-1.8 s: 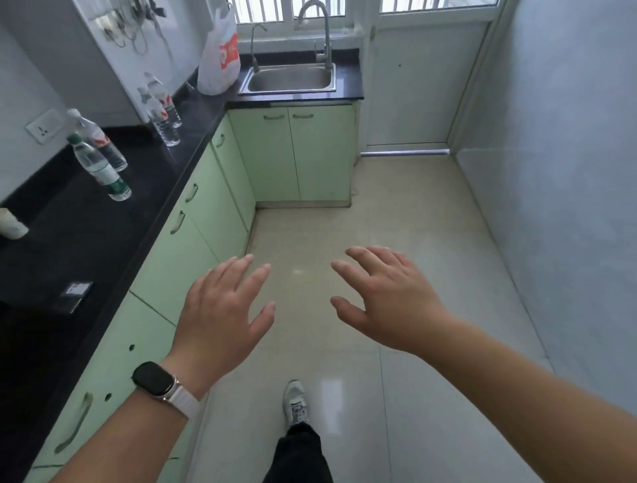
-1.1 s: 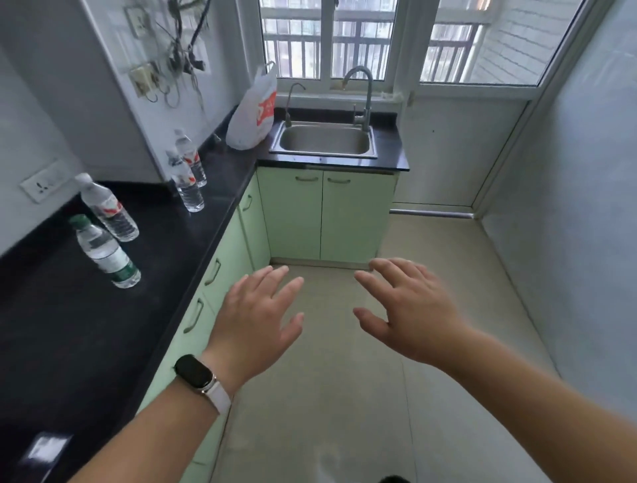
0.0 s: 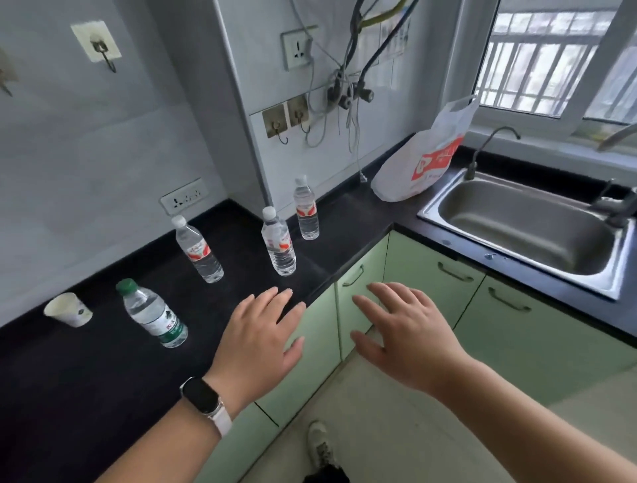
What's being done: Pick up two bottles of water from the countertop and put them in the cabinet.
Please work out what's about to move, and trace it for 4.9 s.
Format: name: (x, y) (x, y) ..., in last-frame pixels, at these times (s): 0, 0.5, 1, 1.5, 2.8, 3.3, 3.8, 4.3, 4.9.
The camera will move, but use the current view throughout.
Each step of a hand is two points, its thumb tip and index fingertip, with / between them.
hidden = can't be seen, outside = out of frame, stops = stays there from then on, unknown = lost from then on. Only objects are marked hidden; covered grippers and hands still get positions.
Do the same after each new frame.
clear water bottle with white cap and red label: (279, 243) (279, 243) (279, 243) (277, 243) (247, 296) outside outside outside hidden
clear water bottle with white cap and red label: (307, 209) (307, 209) (307, 209) (307, 209) (267, 241) (208, 360) outside outside hidden
left hand: (296, 338)/(294, 310) (271, 254)/(270, 242) (265, 240)/(255, 234) (289, 233)/(272, 217) (262, 271)/(240, 275) (185, 468)/outside outside unknown
right hand: (357, 335)/(362, 302) (321, 241)/(329, 226) (316, 214)/(321, 202) (309, 198)/(311, 181) (270, 245)/(261, 230) (209, 379)/(192, 349) outside outside unknown

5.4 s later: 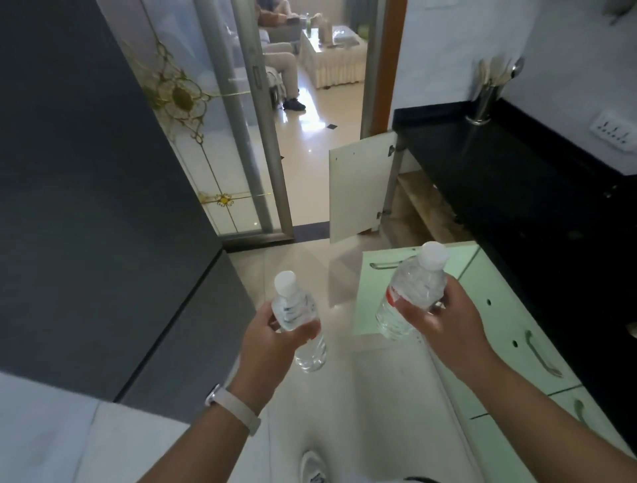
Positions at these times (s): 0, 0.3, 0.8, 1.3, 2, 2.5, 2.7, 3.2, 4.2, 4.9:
clear water bottle with white cap and red label: (300, 322) (283, 249) (294, 177) (333, 136) (345, 127) (366, 141) (378, 153) (390, 187) (415, 174) (422, 177)
clear water bottle with white cap and red label: (410, 292) (373, 235) (357, 166) (387, 149) (378, 135) (392, 149) (397, 165) (406, 195) (430, 189) (436, 193)
left hand: (317, 327)/(303, 306) (299, 256)/(286, 237) (307, 185)/(297, 174) (339, 147)/(337, 134) (348, 135)/(351, 129) (368, 149)/(370, 143) (380, 161)/(382, 155) (392, 194)/(394, 187) (419, 175)/(423, 167) (422, 180)/(428, 171)
right hand: (395, 302)/(413, 281) (359, 241)/(376, 226) (347, 166)/(359, 164) (377, 150)/(390, 146) (370, 137)/(387, 137) (384, 150)/(396, 152) (389, 165)/(401, 168) (399, 196)/(409, 195) (427, 186)/(439, 185) (429, 193)/(444, 195)

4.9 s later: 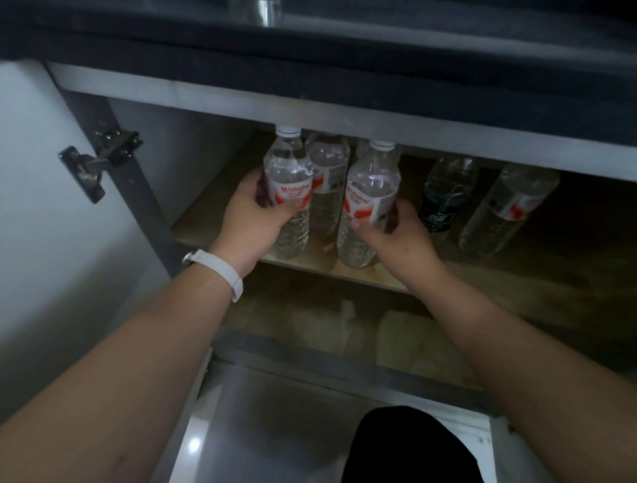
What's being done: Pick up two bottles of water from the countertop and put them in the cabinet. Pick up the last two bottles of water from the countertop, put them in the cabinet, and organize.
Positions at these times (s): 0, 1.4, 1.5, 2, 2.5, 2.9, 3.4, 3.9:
clear water bottle with white cap and red label: (289, 193) (291, 206) (291, 206) (291, 206) (291, 206) hidden hidden hidden
clear water bottle with white cap and red label: (367, 205) (372, 227) (372, 227) (372, 227) (372, 227) hidden hidden hidden

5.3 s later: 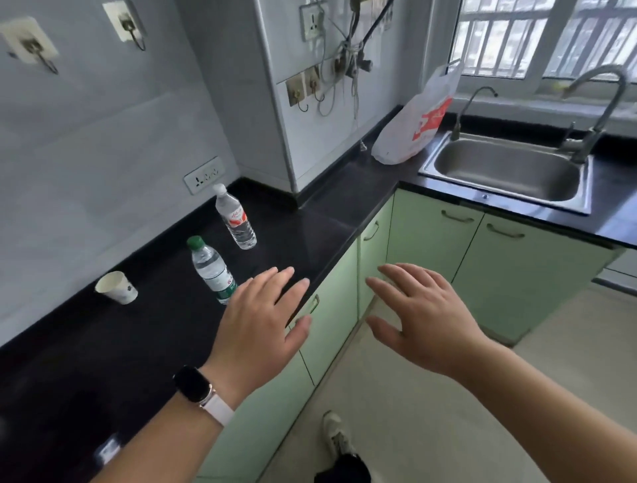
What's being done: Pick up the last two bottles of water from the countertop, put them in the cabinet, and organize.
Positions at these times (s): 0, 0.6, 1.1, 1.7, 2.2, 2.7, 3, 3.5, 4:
water bottle with green cap and green label: (213, 271) (213, 271) (213, 271) (213, 274) (214, 283) (213, 280) (214, 285) (222, 379) outside
clear water bottle with white cap and red label: (236, 217) (236, 217) (236, 217) (236, 217) (233, 213) (231, 215) (223, 216) (207, 263) outside
left hand: (303, 315)/(299, 284) (248, 223)/(242, 207) (211, 230)/(201, 222) (216, 248)/(198, 242) (226, 259)/(201, 254) (226, 249)/(202, 254) (228, 254)/(204, 255) (238, 329)/(209, 343) outside
right hand: (370, 319)/(373, 283) (283, 213)/(285, 194) (251, 213)/(250, 201) (248, 204)/(241, 190) (233, 217)/(226, 205) (232, 220)/(225, 209) (228, 221)/(213, 210) (219, 270)/(193, 256) outside

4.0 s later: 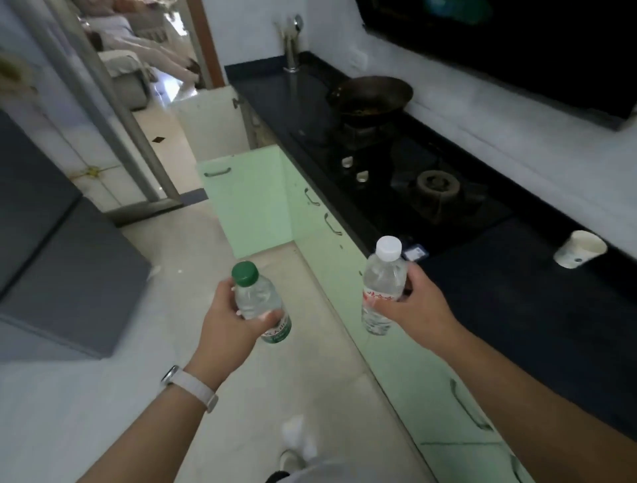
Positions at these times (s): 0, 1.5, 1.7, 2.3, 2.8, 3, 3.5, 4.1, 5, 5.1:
water bottle with green cap and green label: (262, 304) (104, 182) (102, 172) (99, 129) (122, 110) (135, 100) (175, 87) (213, 93) (245, 133) (247, 128)
clear water bottle with white cap and red label: (383, 286) (161, 141) (153, 133) (132, 103) (158, 97) (171, 90) (198, 75) (219, 88) (251, 140) (252, 138)
left hand: (280, 313)/(254, 282) (108, 171)/(89, 159) (103, 165)/(87, 152) (92, 123)/(88, 109) (117, 100)/(117, 93) (132, 92)/(130, 83) (171, 79)/(173, 72) (209, 84)/(214, 80) (242, 130)/(245, 127) (244, 126)/(246, 121)
right hand: (369, 301)/(382, 273) (144, 141)/(157, 131) (135, 133)/(151, 124) (116, 103)/(132, 94) (145, 95)/(158, 90) (158, 88)/(170, 83) (187, 73)/(198, 68) (208, 84)/(219, 81) (244, 139)/(251, 135) (244, 137)/(252, 133)

